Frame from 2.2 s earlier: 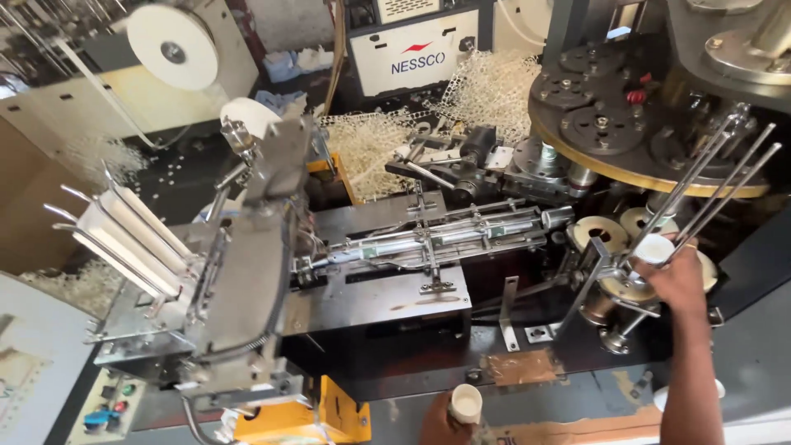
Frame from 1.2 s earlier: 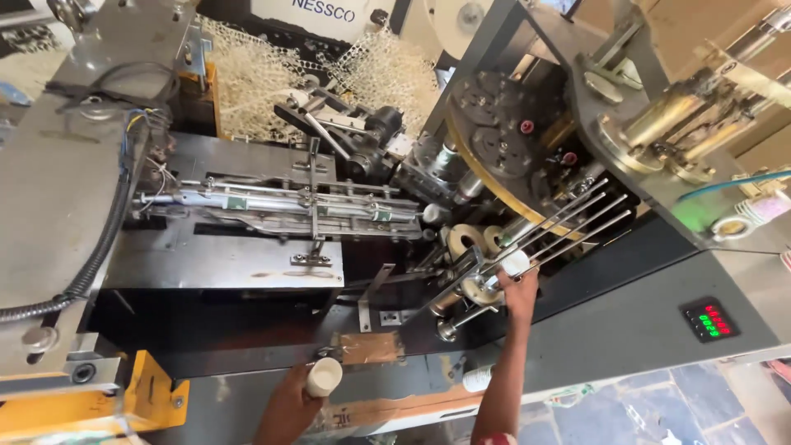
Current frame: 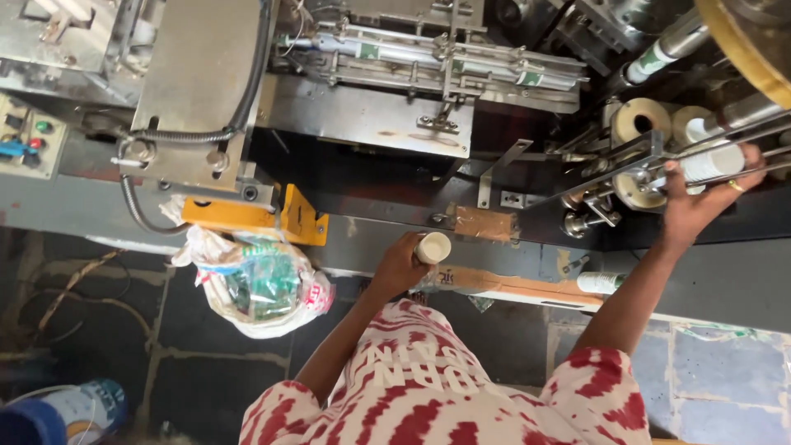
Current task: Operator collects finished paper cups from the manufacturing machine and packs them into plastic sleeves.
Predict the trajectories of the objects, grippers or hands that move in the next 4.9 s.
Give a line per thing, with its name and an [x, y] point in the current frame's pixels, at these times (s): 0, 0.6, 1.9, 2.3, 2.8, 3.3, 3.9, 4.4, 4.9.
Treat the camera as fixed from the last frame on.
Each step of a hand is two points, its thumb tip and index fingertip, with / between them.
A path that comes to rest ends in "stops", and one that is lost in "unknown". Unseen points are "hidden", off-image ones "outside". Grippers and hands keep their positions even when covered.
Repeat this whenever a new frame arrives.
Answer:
short stack of white paper cups: [709, 166] [712, 155] [719, 163] [724, 157] stops
right hand: [671, 167]/[748, 156] [666, 170]/[741, 144] [667, 171]/[760, 153] [669, 166]/[762, 147] [670, 163]/[769, 145] [679, 161]/[781, 144] [677, 164]/[777, 143] [681, 165]/[781, 143] [680, 162]/[784, 146]

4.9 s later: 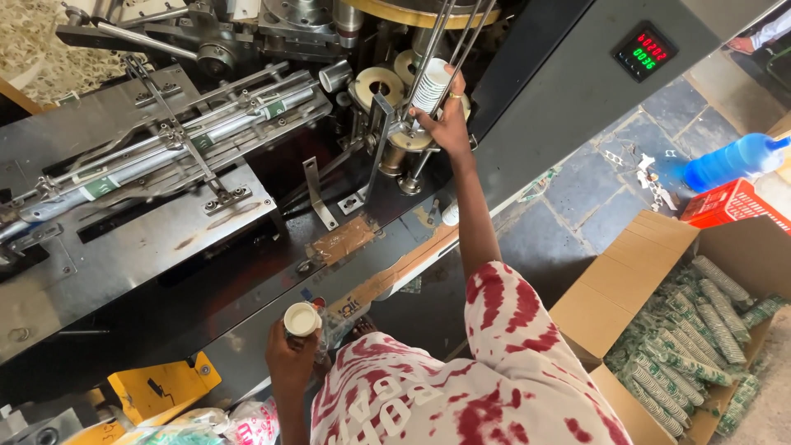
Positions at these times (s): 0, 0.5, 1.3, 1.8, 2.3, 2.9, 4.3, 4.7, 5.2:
stack of paper cups in a green-printed plastic sleeve: [302, 325] [303, 323] [306, 322] [302, 324] [299, 324] [298, 319] [319, 303] [285, 322] [288, 335]
short stack of white paper cups: [431, 88] [429, 86] [431, 86] [431, 81] [370, 177] [295, 294] hidden hidden hidden
left hand: [317, 330]/[295, 315] [317, 328]/[296, 314] [319, 327]/[300, 312] [317, 327]/[297, 312] [312, 330]/[290, 316] [306, 325]/[289, 306] [344, 322]/[332, 303] [306, 309]/[291, 303] [314, 301]/[303, 296]

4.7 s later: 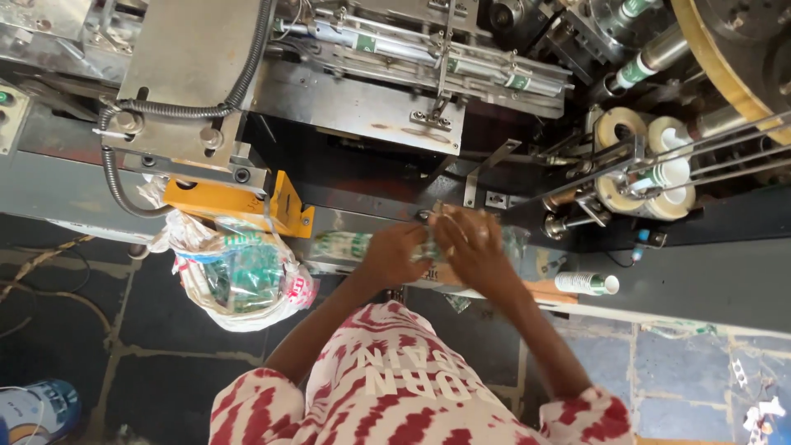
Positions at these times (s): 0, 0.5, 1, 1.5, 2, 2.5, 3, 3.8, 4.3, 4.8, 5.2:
stack of paper cups in a green-printed plastic sleeve: [402, 247] [394, 259] [527, 287] [439, 243] [440, 253] [463, 239] [416, 257] [417, 283] [420, 286] [453, 268] [464, 275]
left hand: [424, 252]/[419, 238] [436, 252]/[432, 242] [465, 240]/[476, 238] [441, 240]/[448, 220] [424, 230]/[434, 216] [416, 237]/[418, 229] [413, 261]/[414, 260] [419, 234]/[423, 239] [460, 254]/[457, 264] [470, 267]/[473, 275] [470, 246]/[482, 255]
right hand: [459, 255]/[443, 231] [464, 230]/[459, 210] [447, 283]/[449, 265] [450, 230]/[446, 223] [440, 220]/[453, 209] [422, 238]/[428, 233] [421, 246]/[427, 234] [435, 256]/[430, 250] [494, 214]/[502, 236] [528, 215]/[538, 236] [464, 289]/[513, 267]

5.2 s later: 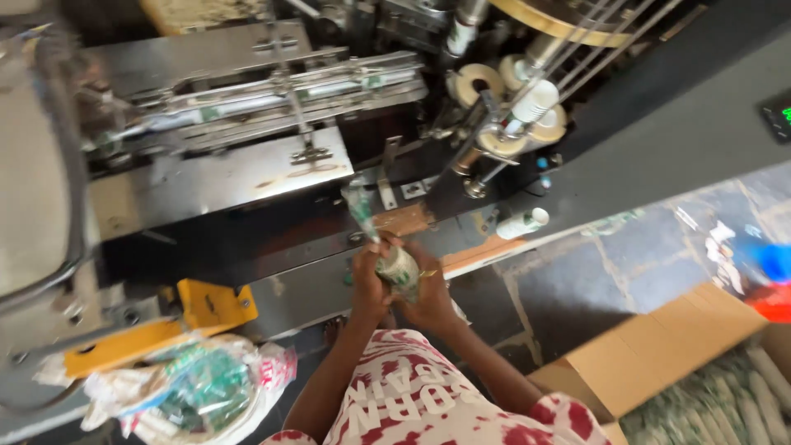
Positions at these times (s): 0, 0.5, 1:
stack of paper cups in a green-printed plastic sleeve: [397, 268] [749, 404] hidden
left hand: [374, 249]/[390, 250] [380, 306]/[369, 303] [376, 288]/[380, 270]
right hand: [394, 288]/[423, 244] [587, 344]/[590, 343] [373, 302]/[359, 293]

